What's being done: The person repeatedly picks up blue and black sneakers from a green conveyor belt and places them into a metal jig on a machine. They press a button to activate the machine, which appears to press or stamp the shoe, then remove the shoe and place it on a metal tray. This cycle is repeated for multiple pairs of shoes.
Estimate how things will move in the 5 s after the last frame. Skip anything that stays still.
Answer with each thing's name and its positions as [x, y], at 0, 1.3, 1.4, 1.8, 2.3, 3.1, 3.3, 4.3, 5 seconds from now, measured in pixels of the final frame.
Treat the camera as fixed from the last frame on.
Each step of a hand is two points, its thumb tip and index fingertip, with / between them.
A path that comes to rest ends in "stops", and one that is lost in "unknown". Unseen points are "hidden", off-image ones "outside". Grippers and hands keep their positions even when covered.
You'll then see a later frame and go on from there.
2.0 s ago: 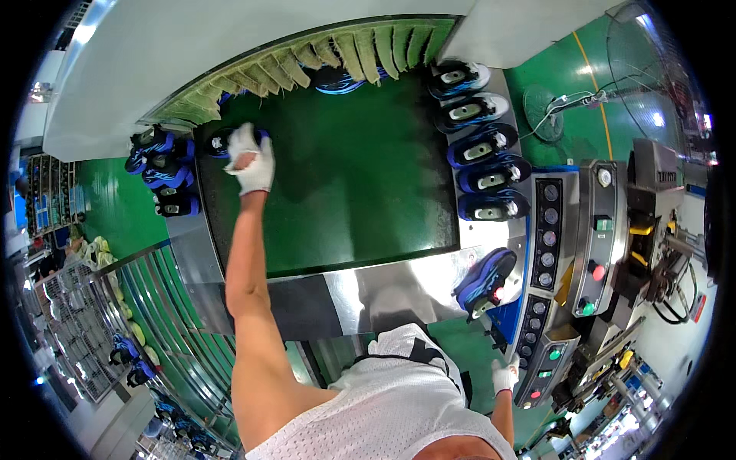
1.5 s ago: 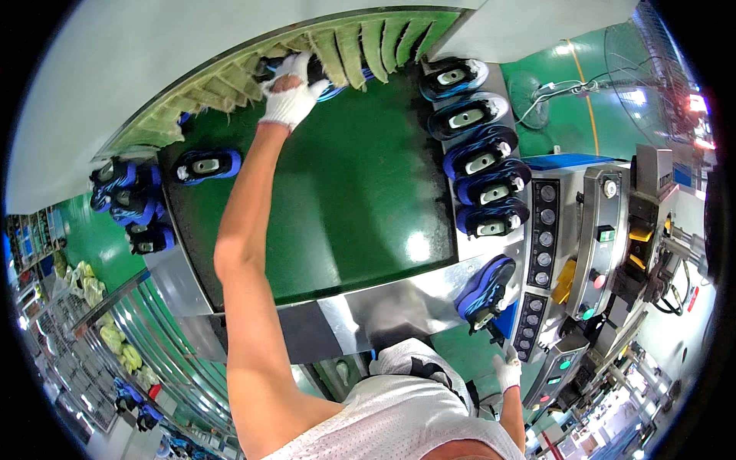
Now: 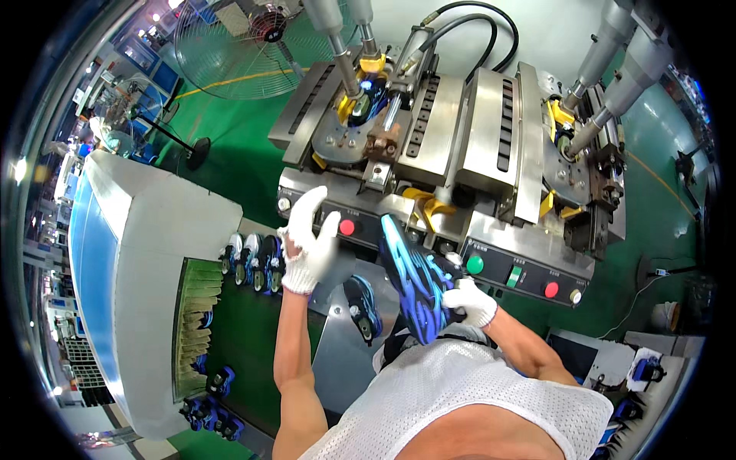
black and blue sneaker: [416, 276] [363, 130] [350, 114] [392, 110] [354, 114] hidden hidden hidden hidden
black and blue sneaker: [362, 307] [362, 307] [362, 307] [362, 307] [362, 307] [361, 301] [363, 316] outside hidden
black and blue sneaker: [367, 101] [302, 193] [301, 246] [322, 333] [327, 333] [328, 328] [336, 324] [615, 405] hidden
left hand: [331, 217]/[323, 194] [305, 224]/[280, 205] [308, 271]/[285, 252] [333, 348]/[309, 344] [351, 338]/[331, 340] [343, 339]/[327, 334] [345, 336]/[332, 330] [608, 411]/[620, 394] [353, 333]/[348, 331]
right hand: [438, 303]/[425, 285] [374, 135]/[377, 132] [358, 106]/[360, 104] [385, 109]/[393, 106] [340, 123]/[349, 106] [370, 308]/[388, 301] [374, 319]/[384, 313] [575, 455]/outside [499, 355]/[506, 337]

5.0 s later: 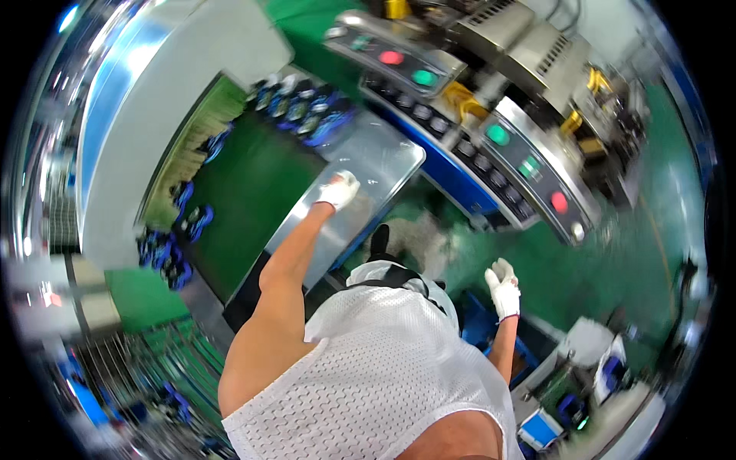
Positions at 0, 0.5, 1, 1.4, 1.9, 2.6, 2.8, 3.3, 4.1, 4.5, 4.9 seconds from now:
black and blue sneaker: [195, 222] [195, 222] [212, 221] [310, 164] [551, 186] [597, 219] [612, 166] [578, 109] [567, 85] hidden hidden
black and blue sneaker: hidden hidden hidden [585, 109] [585, 109] [576, 113] [586, 101] [389, 166] [376, 166] [384, 176] [415, 180]
black and blue sneaker: [328, 124] [328, 124] [328, 124] [328, 124] [328, 124] [328, 124] [328, 124] [328, 124] [328, 124] [341, 125] [391, 180]
left hand: [355, 190]/[350, 189] [222, 233]/[205, 243] [204, 230]/[201, 229] [319, 182]/[319, 173] [544, 118]/[547, 93] [580, 116]/[568, 103] [576, 101]/[563, 83] [378, 183]/[358, 161] [365, 166]/[350, 143] [343, 138]/[333, 120] [386, 190]/[378, 173]
right hand: [490, 273]/[501, 260] [453, 242]/[463, 230] [372, 204]/[384, 194] [325, 197]/[327, 181] [542, 214]/[539, 202] [580, 248]/[580, 250] [596, 189]/[597, 194] [574, 113]/[581, 108] [464, 174]/[482, 142] [377, 197]/[395, 209] [409, 198]/[415, 203]

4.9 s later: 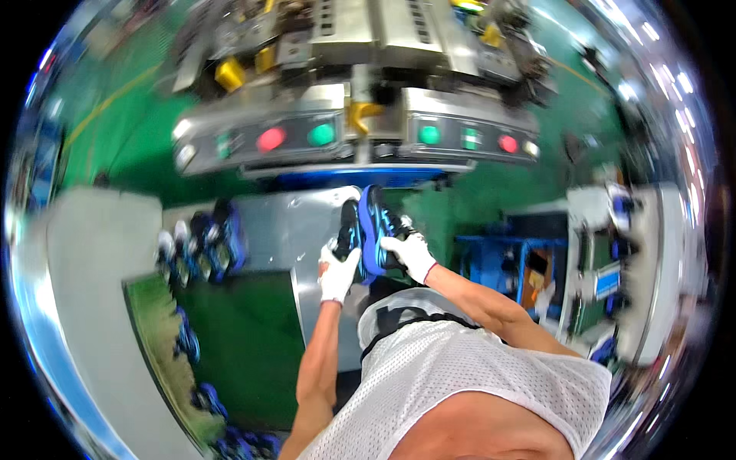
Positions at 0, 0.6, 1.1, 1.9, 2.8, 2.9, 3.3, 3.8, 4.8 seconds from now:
black and blue sneaker: hidden hidden hidden [265, 26] [265, 26] [265, 26] [265, 26] [266, 22] [256, 211]
black and blue sneaker: [382, 230] [597, 286] [606, 302] hidden hidden hidden hidden hidden hidden
black and blue sneaker: [350, 238] [571, 250] hidden hidden hidden hidden hidden hidden hidden
black and blue sneaker: [208, 400] [208, 400] [208, 400] [208, 400] [239, 377] [243, 371] [319, 267] [411, 93] [261, 34]
left hand: [356, 251]/[331, 241] [565, 257]/[562, 230] [609, 260]/[608, 246] [252, 345]/[242, 351] [243, 385]/[239, 386] [248, 378]/[244, 378] [303, 246]/[288, 232] [264, 35]/[243, 26] [266, 230]/[239, 228]
right hand: [384, 243]/[389, 240] [579, 296]/[575, 296] [602, 305]/[609, 315] [442, 234]/[436, 218] [330, 293]/[332, 273] [324, 302]/[321, 283] [316, 264]/[307, 241] [442, 120]/[406, 104] [262, 18]/[267, 17]

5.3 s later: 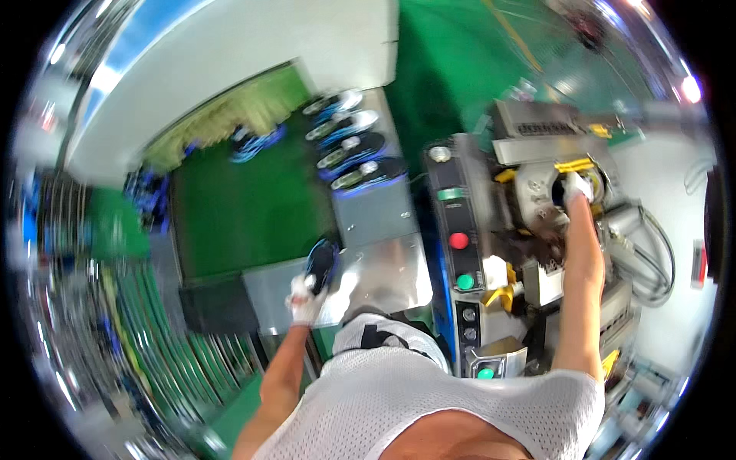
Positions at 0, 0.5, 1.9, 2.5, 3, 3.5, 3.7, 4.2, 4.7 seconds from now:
black and blue sneaker: hidden hidden hidden [558, 453] [574, 388] [575, 386] [566, 415] [408, 337] [371, 286]
black and blue sneaker: [573, 190] [584, 204] hidden hidden hidden hidden hidden hidden hidden
black and blue sneaker: hidden [193, 138] [235, 204] [451, 445] outside outside [524, 449] [571, 356] [568, 388]
left hand: [327, 285]/[307, 269] [341, 288]/[325, 265] [247, 204]/[246, 199] [470, 412]/[507, 413] [564, 378]/[573, 355] [579, 374]/[582, 354] [559, 392]/[575, 369] [364, 314]/[364, 284] [365, 292]/[348, 269]
right hand: [577, 176]/[576, 179] [464, 277]/[494, 251] [319, 307]/[346, 284] [432, 425]/[446, 406] outside/[461, 454] [454, 458]/[452, 456] [502, 445]/[509, 441] [573, 350]/[571, 356] [509, 363]/[541, 365]

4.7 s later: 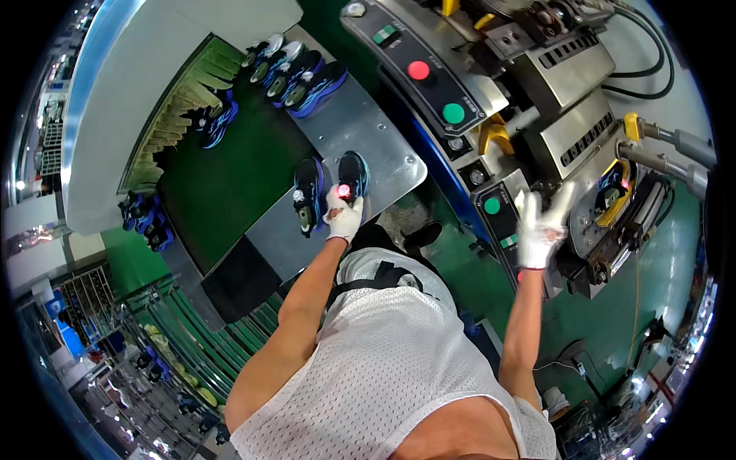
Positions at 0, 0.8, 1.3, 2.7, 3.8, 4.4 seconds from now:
black and blue sneaker: [352, 179] [348, 185] [444, 331] hidden hidden hidden
black and blue sneaker: [308, 195] [323, 179] [439, 277] hidden hidden hidden
black and blue sneaker: [214, 115] [214, 115] [214, 115] [214, 115] [305, 166] [483, 195]
left hand: [359, 200]/[333, 187] [329, 200]/[312, 182] [412, 291]/[429, 247] [308, 163]/[303, 161] [313, 185]/[313, 173] [421, 104]/[425, 76]
right hand: [534, 194]/[567, 180] [352, 206]/[381, 199] [424, 320]/[424, 317] [446, 294]/[459, 284] [316, 192]/[323, 169] [490, 226]/[485, 203]

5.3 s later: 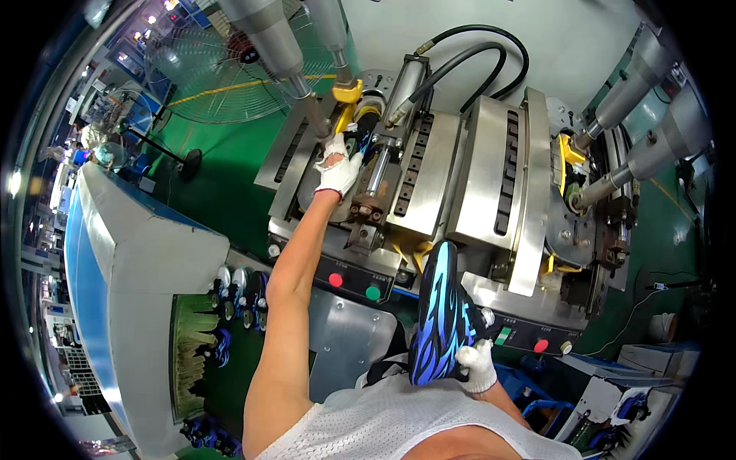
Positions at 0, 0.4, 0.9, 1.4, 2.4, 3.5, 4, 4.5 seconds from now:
black and blue sneaker: [359, 132] [351, 138] [279, 305] [328, 348] [332, 358] outside outside hidden
black and blue sneaker: [444, 314] [446, 291] [331, 153] [374, 135] [306, 175] hidden hidden hidden
black and blue sneaker: [272, 304] [272, 304] [272, 304] [272, 304] [270, 301] [517, 429] [592, 435] hidden
left hand: [359, 155]/[339, 133] [355, 129]/[333, 116] [301, 318]/[280, 304] [350, 365]/[331, 358] [284, 309]/[265, 294] [501, 437]/[512, 415] [585, 439]/[596, 427] [441, 390]/[436, 381]
right hand: [451, 354]/[452, 328] [459, 329]/[457, 325] [338, 141]/[344, 137] [361, 130]/[371, 125] [342, 368]/[360, 346] outside/[527, 456] outside [502, 406]/[511, 392]

